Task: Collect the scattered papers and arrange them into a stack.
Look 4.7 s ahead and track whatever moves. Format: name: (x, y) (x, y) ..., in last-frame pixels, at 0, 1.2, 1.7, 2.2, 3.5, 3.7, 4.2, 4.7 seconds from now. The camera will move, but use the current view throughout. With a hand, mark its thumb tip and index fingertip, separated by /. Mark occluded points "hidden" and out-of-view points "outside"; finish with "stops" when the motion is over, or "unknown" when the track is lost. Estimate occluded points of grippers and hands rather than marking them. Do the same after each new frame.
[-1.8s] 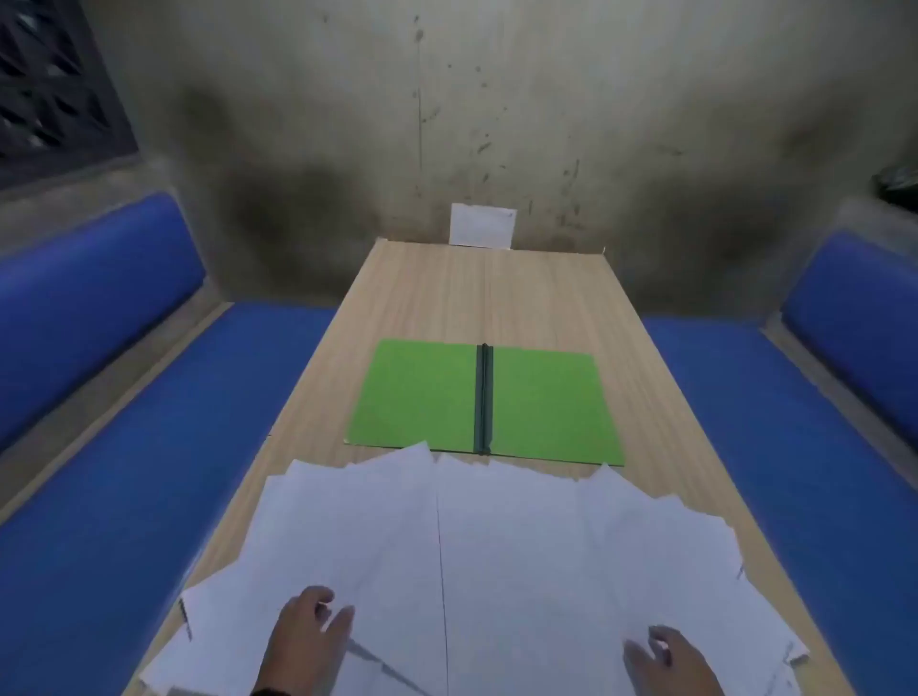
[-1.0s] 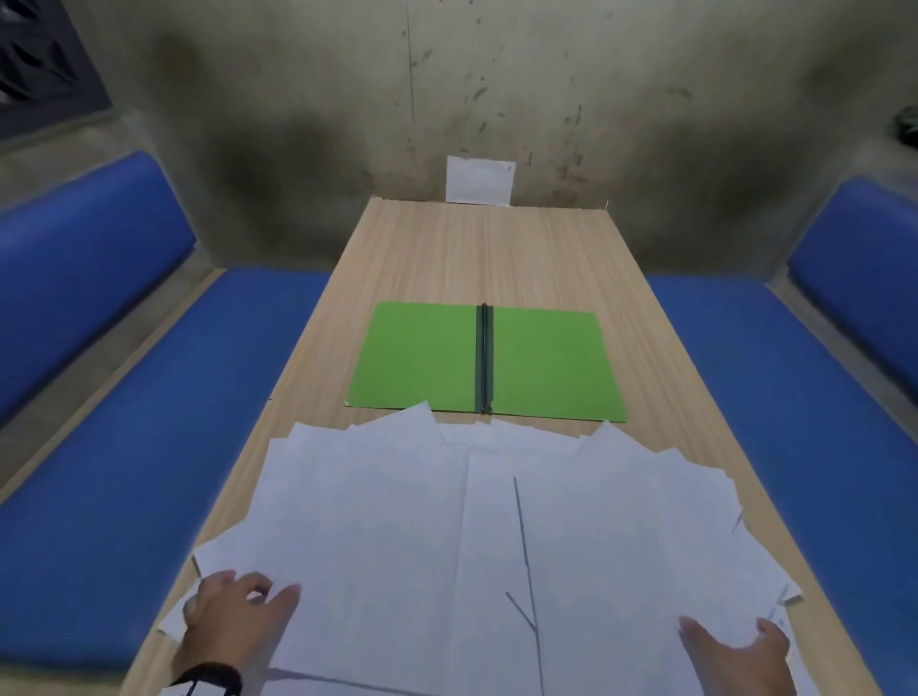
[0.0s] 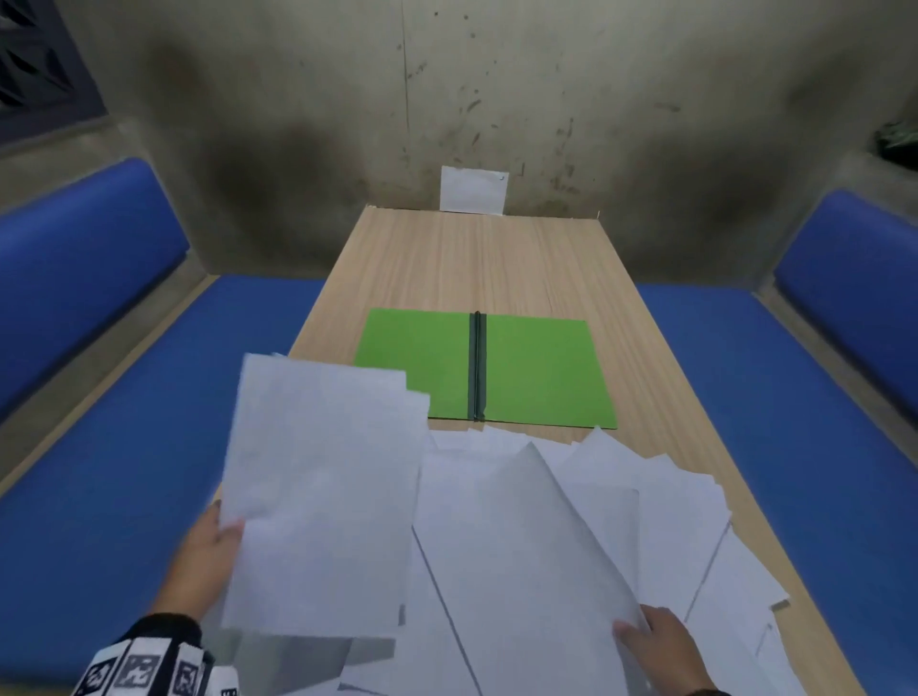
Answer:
stack of white paper sheets: (323, 499) (430, 530) (508, 495) (498, 505) (357, 567) (356, 571) (373, 552) (421, 552)
left hand: (241, 521)/(241, 497) (350, 541)/(349, 522) (422, 477)/(428, 464) (439, 507)/(423, 469) (313, 555)/(292, 555) (309, 560)/(294, 558) (312, 532)/(303, 480) (270, 516)/(281, 480)
right hand: (616, 626)/(617, 639) (723, 555)/(730, 541) (563, 527)/(582, 496) (553, 509)/(564, 467) (698, 599)/(694, 603) (697, 599)/(700, 599) (613, 584)/(619, 579) (632, 556)/(626, 542)

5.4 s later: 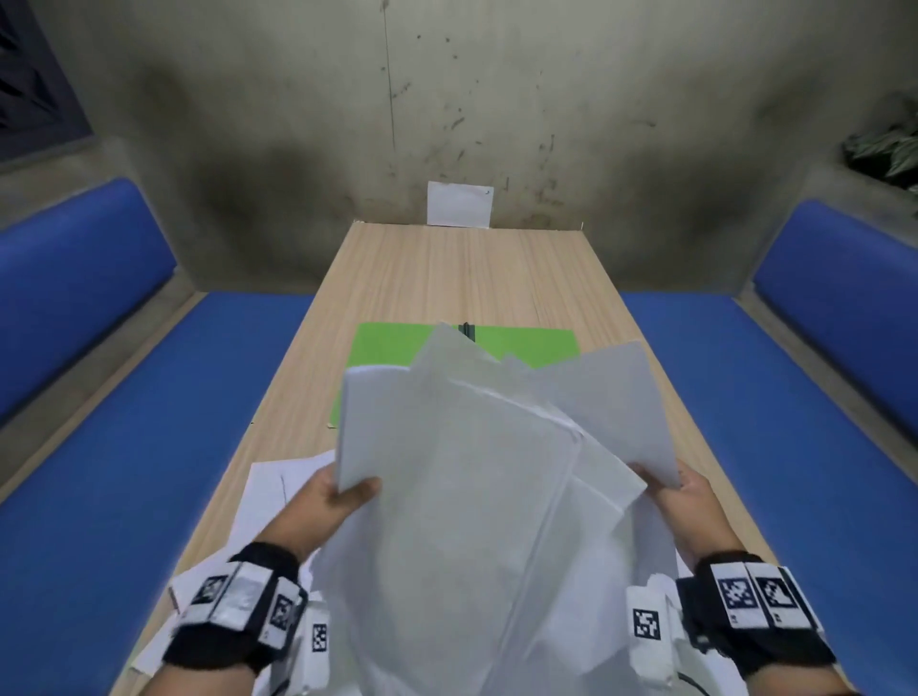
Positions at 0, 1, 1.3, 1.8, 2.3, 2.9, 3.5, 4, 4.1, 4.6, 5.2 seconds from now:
stack of white paper sheets: (473, 509) (431, 445) (455, 462) (485, 501) (509, 432) (488, 505) (483, 506) (377, 533) (372, 558) (375, 573) (390, 559)
left hand: (399, 477)/(391, 467) (364, 437)/(359, 422) (378, 442)/(387, 419) (408, 479)/(413, 463) (428, 462)/(406, 417) (407, 451)/(409, 432) (432, 547)/(427, 520) (323, 547)/(315, 540) (318, 577)/(308, 574) (316, 608)/(303, 603) (328, 572)/(316, 547)
right hand: (626, 463)/(620, 453) (722, 494)/(730, 493) (650, 490)/(649, 481) (594, 452)/(559, 458) (554, 477)/(557, 466) (616, 420)/(596, 464) (536, 520)/(528, 508) (660, 598)/(719, 608) (656, 609)/(723, 629) (676, 616)/(702, 626) (667, 635)/(727, 666)

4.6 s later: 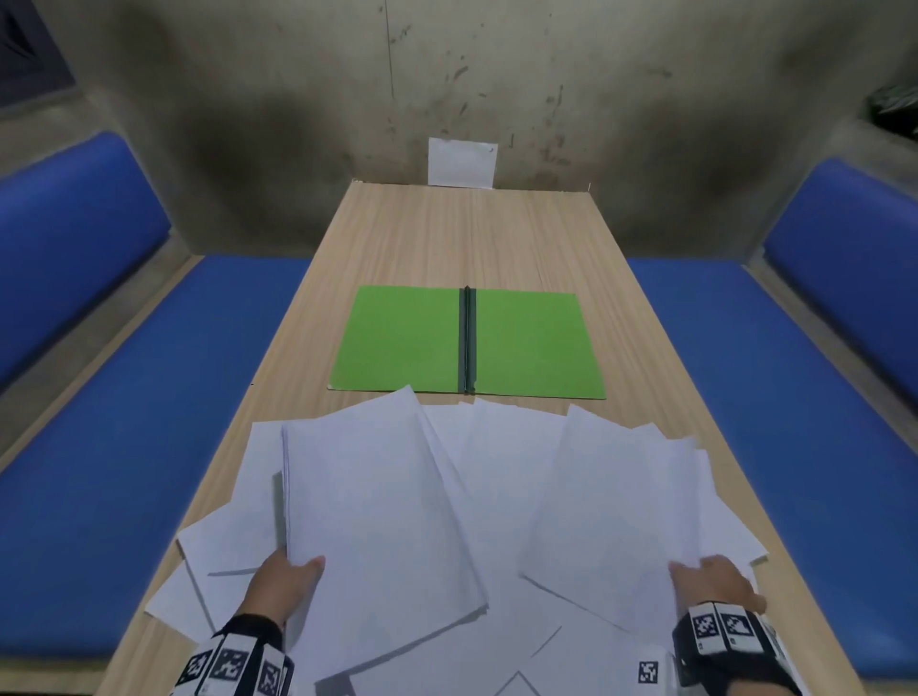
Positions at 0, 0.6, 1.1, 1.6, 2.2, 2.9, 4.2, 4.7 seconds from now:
stack of white paper sheets: (376, 528) (390, 515) (379, 500) (383, 479) (460, 417) (486, 419) (482, 467) (476, 477)
left hand: (319, 560)/(306, 555) (329, 526)/(318, 503) (325, 515)/(313, 500) (343, 491)/(340, 472) (343, 428)/(364, 389) (405, 413)/(411, 408) (390, 399)/(400, 413) (425, 471)/(413, 445)
right hand: (668, 571)/(693, 580) (659, 588)/(715, 617) (706, 533)/(689, 523) (665, 537)/(649, 521) (652, 483)/(648, 475) (559, 448)/(562, 437) (603, 371)/(557, 412) (527, 472)/(527, 443)

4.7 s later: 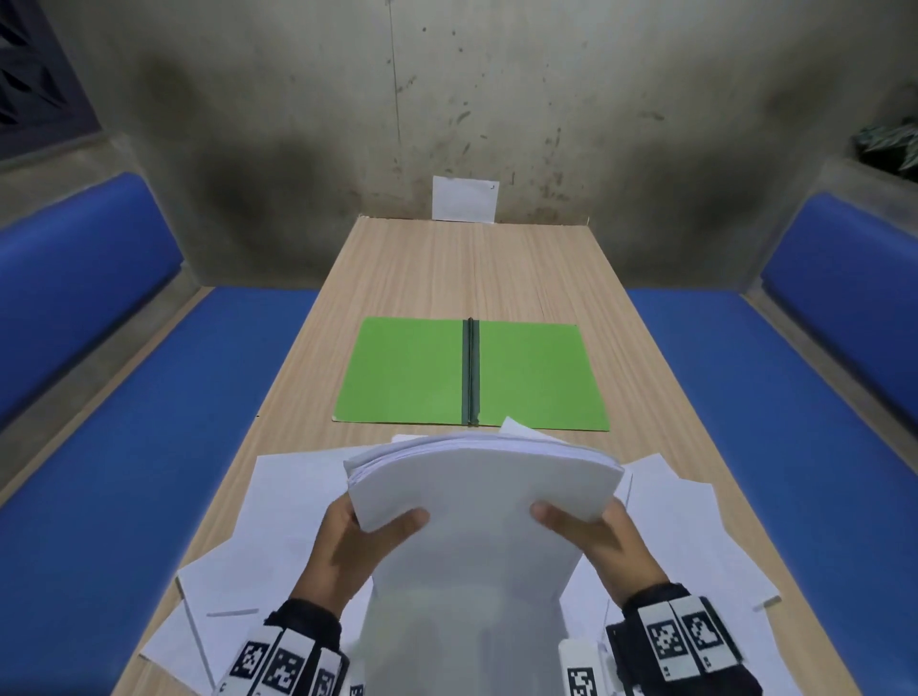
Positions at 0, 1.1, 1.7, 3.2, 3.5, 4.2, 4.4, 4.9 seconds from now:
stack of white paper sheets: (480, 514) (360, 500) (343, 570) (411, 532) (498, 516) (521, 513) (567, 481) (607, 588)
left hand: (430, 508)/(418, 482) (314, 535)/(318, 530) (285, 575)/(276, 574) (360, 544)/(356, 528) (418, 497)/(432, 499) (448, 568)/(448, 532) (392, 574)/(397, 520) (364, 522)/(361, 518)
right hand: (531, 510)/(531, 479) (582, 558)/(601, 557) (659, 552)/(653, 550) (661, 499)/(653, 486) (546, 538)/(549, 509) (562, 532)/(563, 526) (612, 512)/(613, 514) (656, 612)/(676, 613)

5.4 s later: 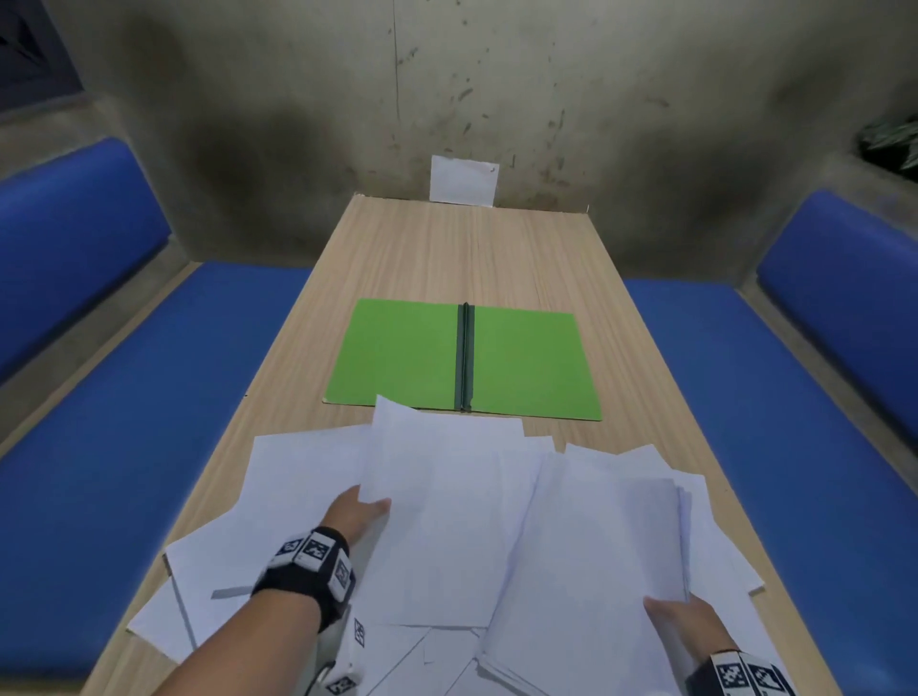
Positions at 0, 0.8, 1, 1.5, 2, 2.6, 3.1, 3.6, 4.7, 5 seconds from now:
stack of white paper sheets: (591, 577) (607, 550) (589, 521) (497, 481) (476, 503) (479, 500) (410, 462) (392, 567) (401, 578) (401, 576)
left hand: (388, 502)/(378, 497) (370, 416)/(366, 397) (415, 457)/(406, 436) (408, 479)/(414, 453) (411, 470)/(398, 433) (430, 520)/(426, 498) (363, 472)/(356, 474) (335, 577)/(327, 570) (334, 585)/(333, 588) (333, 584)/(333, 584)
right hand: (635, 606)/(649, 608) (635, 553)/(632, 538) (592, 513)/(589, 498) (549, 472)/(551, 465) (589, 453)/(541, 443) (514, 513)/(523, 501) (606, 547)/(615, 524) (668, 622)/(750, 627) (670, 598)/(675, 591) (655, 515)/(658, 524)

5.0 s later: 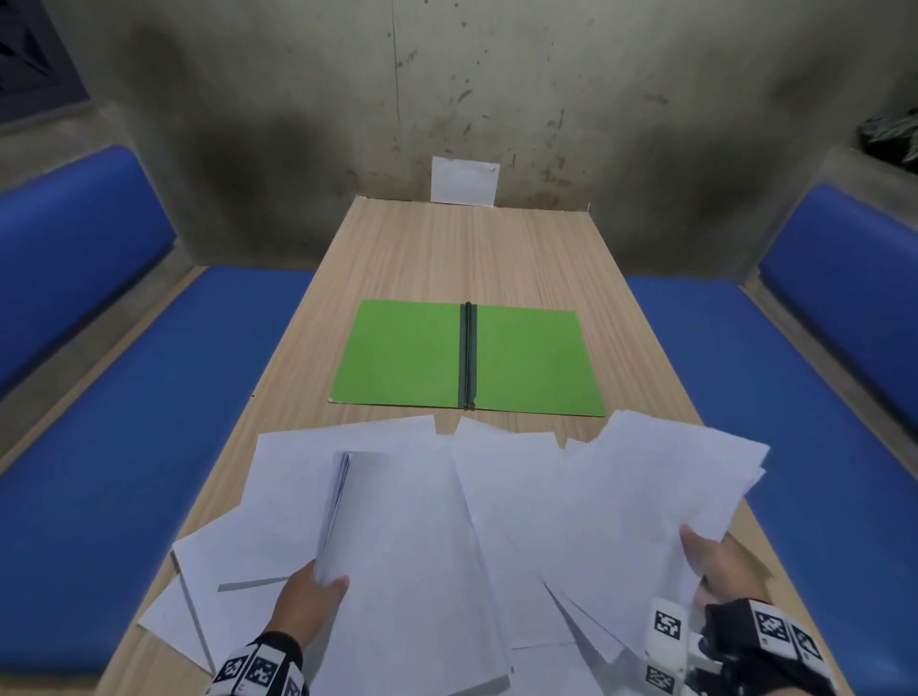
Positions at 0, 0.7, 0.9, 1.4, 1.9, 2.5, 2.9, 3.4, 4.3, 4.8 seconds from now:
stack of white paper sheets: (407, 571) (401, 571) (397, 569) (398, 559) (520, 498) (508, 466) (484, 497) (481, 498) (482, 486) (615, 534)
left hand: (341, 578)/(341, 579) (341, 583)/(339, 576) (343, 581)/(341, 578) (352, 563)/(343, 561) (423, 467)/(416, 466) (448, 488)/(426, 458) (425, 502)/(414, 462) (404, 426)/(409, 439) (435, 516)/(433, 507) (346, 568)/(354, 563)
right hand: (658, 508)/(661, 518) (591, 553)/(604, 536) (581, 557)/(590, 542) (684, 477)/(690, 474) (585, 506)/(583, 490) (570, 478)/(580, 472) (537, 513)/(544, 476) (583, 419)/(555, 434) (538, 510)/(537, 520) (653, 561)/(657, 568)

